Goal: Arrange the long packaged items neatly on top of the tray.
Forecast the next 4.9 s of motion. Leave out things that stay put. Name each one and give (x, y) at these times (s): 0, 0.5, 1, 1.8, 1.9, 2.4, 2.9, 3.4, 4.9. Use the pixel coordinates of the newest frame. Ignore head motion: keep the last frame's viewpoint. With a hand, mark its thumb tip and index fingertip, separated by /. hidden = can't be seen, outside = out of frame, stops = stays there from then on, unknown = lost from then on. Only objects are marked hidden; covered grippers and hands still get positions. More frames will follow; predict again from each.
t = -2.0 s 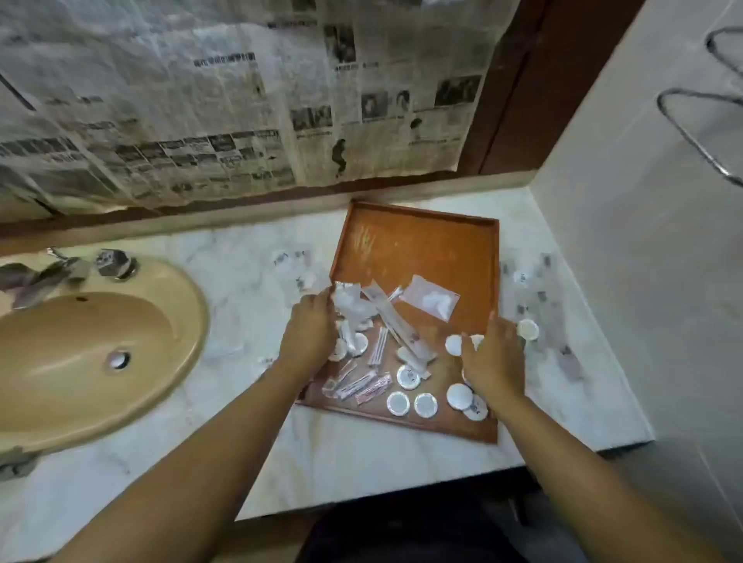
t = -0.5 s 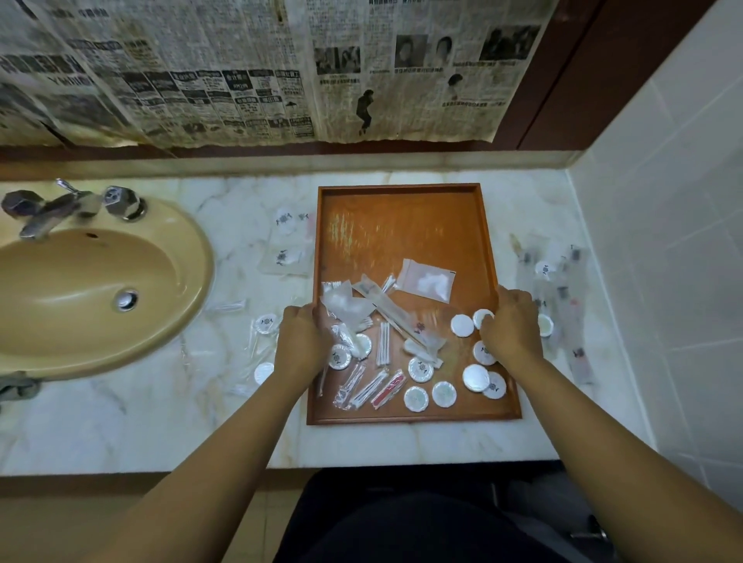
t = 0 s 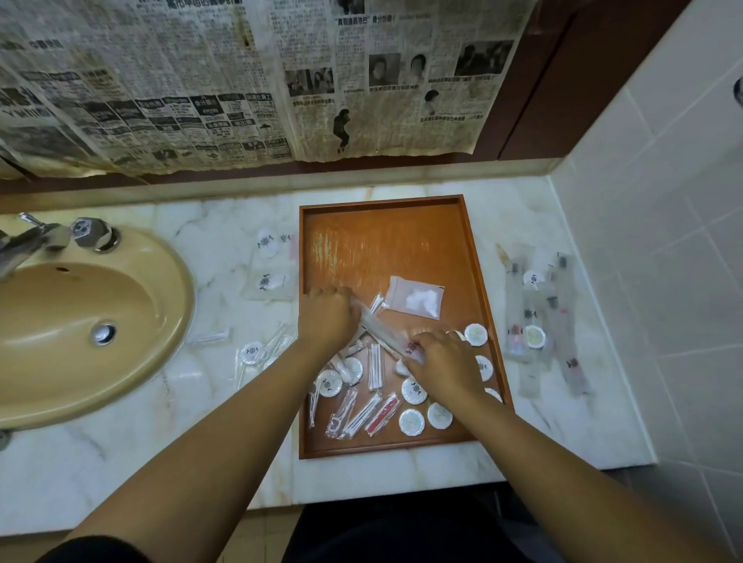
long wrapped toothbrush packet: (387, 332) (395, 287) (398, 191) (406, 194) (406, 192) (409, 193) (409, 197) (408, 195) (408, 206)
left hand: (348, 301)/(346, 298) (352, 273)/(353, 287) (358, 213)/(360, 226) (401, 250)/(385, 221) (401, 247)/(388, 221) (364, 232)/(369, 220) (363, 216)/(362, 229) (397, 236)/(385, 209) (369, 219)/(373, 216)
right hand: (405, 357)/(411, 342) (436, 312)/(430, 307) (442, 220)/(435, 219) (411, 257)/(427, 231) (411, 251)/(425, 224) (412, 236)/(428, 208) (411, 230)/(426, 207) (410, 231)/(428, 206) (411, 230)/(436, 203)

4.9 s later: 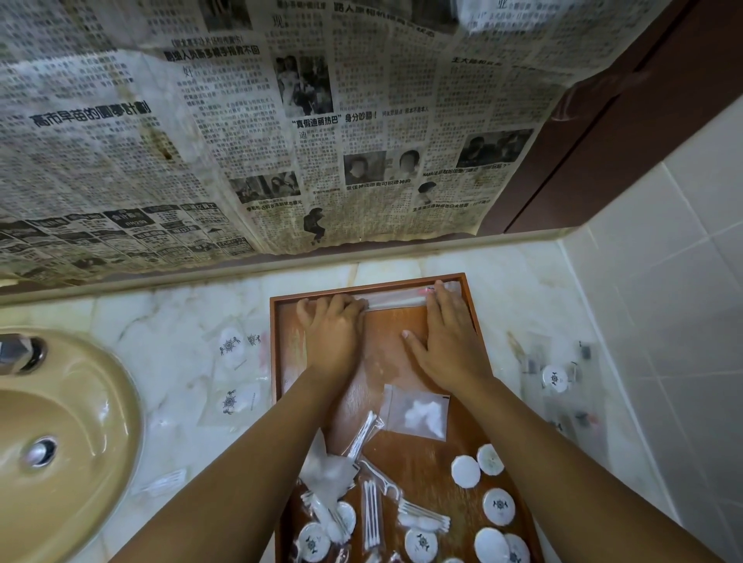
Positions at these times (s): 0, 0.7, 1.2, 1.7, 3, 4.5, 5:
long wrapped toothbrush packet: hidden (617, 491) (632, 481) (628, 465) (406, 331) (406, 317) (402, 318)
left hand: (355, 310)/(360, 304) (483, 398)/(487, 357) (512, 424)/(501, 374) (510, 421)/(507, 372) (362, 336)/(354, 335) (402, 354)/(373, 311) (383, 333)/(370, 298)
right hand: (406, 327)/(433, 288) (527, 425)/(535, 407) (601, 455)/(608, 438) (612, 446)/(599, 440) (445, 377)/(448, 338) (410, 355)/(437, 315) (411, 331)/(429, 294)

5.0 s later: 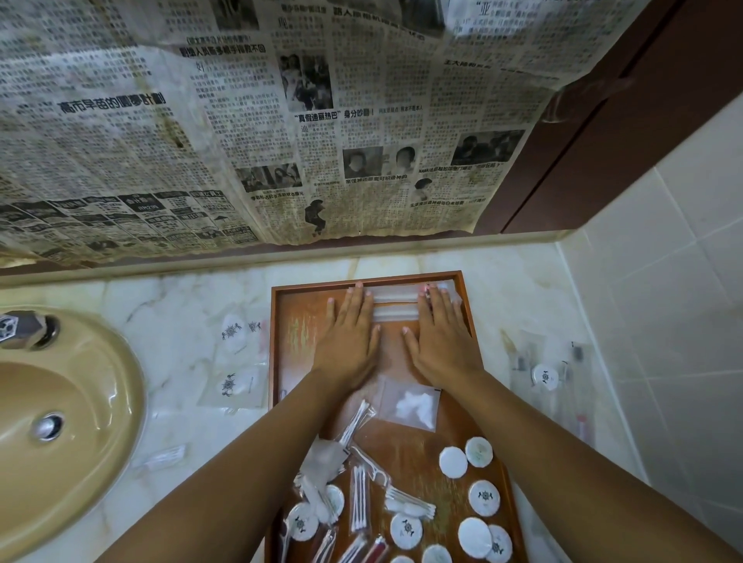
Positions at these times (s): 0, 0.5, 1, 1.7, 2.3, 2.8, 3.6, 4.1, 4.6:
long wrapped toothbrush packet: (582, 406) (582, 406) (582, 406) (582, 406) (582, 406) (584, 443) (595, 431) (433, 349) (411, 345)
left hand: (379, 324)/(368, 291) (366, 313)/(352, 311) (375, 324)/(360, 285) (365, 320)/(344, 287) (388, 323)/(364, 282) (500, 409)/(496, 365) (511, 414)/(495, 364) (391, 355)/(386, 313) (370, 355)/(372, 350)
right hand: (406, 324)/(425, 289) (420, 329)/(415, 314) (401, 325)/(413, 288) (392, 329)/(411, 290) (408, 332)/(425, 290) (582, 466)/(592, 447) (611, 441)/(617, 446) (460, 369)/(470, 368) (451, 342)/(447, 337)

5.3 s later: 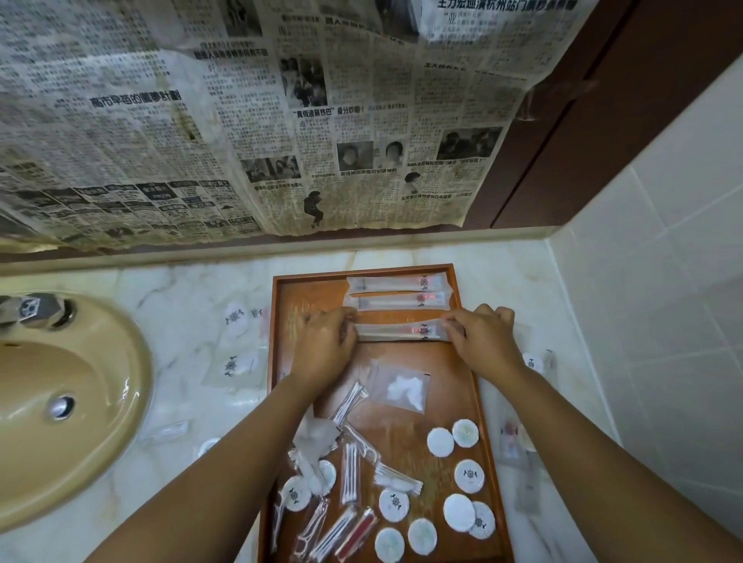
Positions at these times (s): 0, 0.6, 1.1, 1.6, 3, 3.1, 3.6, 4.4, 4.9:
long wrapped toothbrush packet: (401, 331) (394, 329) (399, 323) (399, 322) (396, 321) (397, 321) (398, 320) (390, 320) (387, 318)
left hand: (349, 324)/(354, 312) (360, 335)/(364, 332) (362, 331)/(361, 334) (350, 329)/(346, 327) (352, 324)/(354, 325) (353, 322)/(357, 322) (357, 326)/(359, 319) (359, 321)/(358, 310) (372, 324)/(361, 289)
right hand: (451, 321)/(447, 317) (441, 359)/(432, 337) (401, 355)/(419, 321) (405, 354)/(415, 316) (433, 325)/(424, 320) (437, 324)/(429, 316) (418, 340)/(428, 319) (394, 312)/(408, 281) (388, 320)/(399, 283)

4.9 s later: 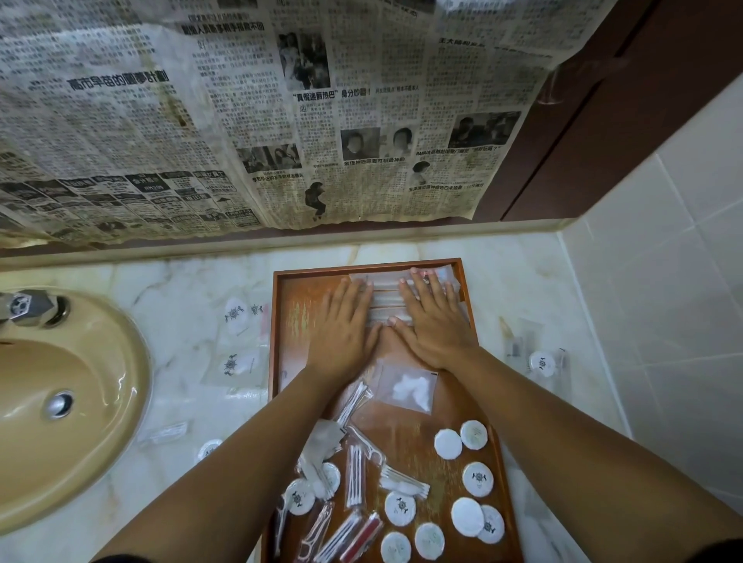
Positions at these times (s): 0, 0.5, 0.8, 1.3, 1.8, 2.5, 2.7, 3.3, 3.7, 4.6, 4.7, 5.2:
long wrapped toothbrush packet: (563, 383) (563, 383) (563, 383) (563, 383) (560, 428) (529, 359) (441, 338) (392, 339) (396, 339) (409, 347) stops
left hand: (377, 321)/(365, 285) (380, 314)/(365, 280) (379, 315)/(366, 281) (484, 369)/(483, 331) (497, 381)/(479, 341) (482, 375)/(473, 331) (410, 354)/(400, 318) (349, 343)/(347, 337) (357, 343)/(352, 337) (410, 351)/(404, 353) (422, 353)/(409, 348) (423, 356)/(408, 339)
right hand: (394, 317)/(405, 278) (398, 315)/(417, 276) (397, 314)/(421, 275) (553, 409)/(559, 390) (569, 441)/(572, 446) (565, 412)/(559, 398) (490, 366)/(483, 359) (430, 338)/(430, 329) (437, 350)/(437, 339) (448, 351)/(454, 334) (445, 349)/(453, 331) (446, 355)/(448, 346)

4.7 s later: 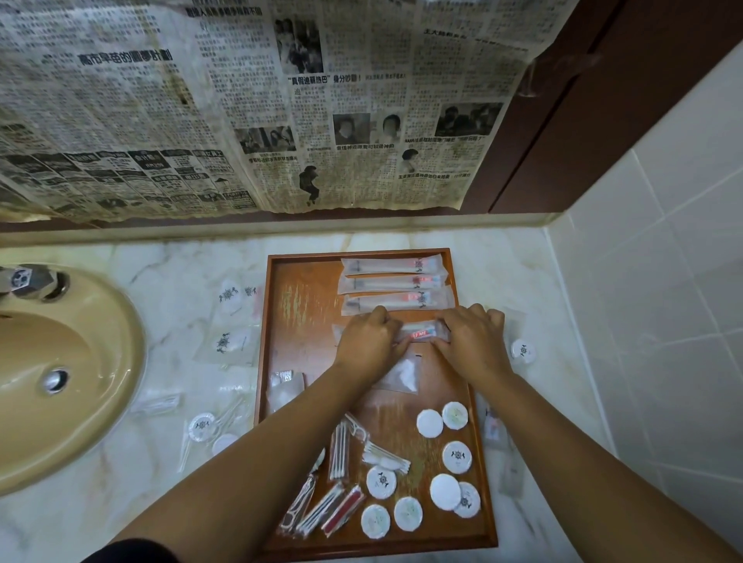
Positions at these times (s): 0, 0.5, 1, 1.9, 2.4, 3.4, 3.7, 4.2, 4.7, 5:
long wrapped toothbrush packet: (397, 332) (398, 334) (392, 333) (387, 324) (389, 324) (394, 320) (396, 318) (394, 318) (387, 317) (388, 315)
left hand: (408, 336)/(396, 332) (408, 339)/(395, 323) (375, 344)/(369, 336) (341, 328)/(337, 318) (346, 329)/(343, 324) (352, 325)/(347, 327) (352, 326)/(348, 328) (352, 322)/(343, 312) (362, 322)/(359, 311) (368, 318)/(358, 291)
right hand: (430, 333)/(439, 317) (431, 339)/(434, 331) (426, 345)/(430, 341) (425, 343)/(420, 331) (430, 338)/(428, 333) (449, 332)/(447, 326) (453, 334)/(448, 332) (432, 336)/(435, 321) (397, 328)/(405, 290) (406, 323)/(410, 288)

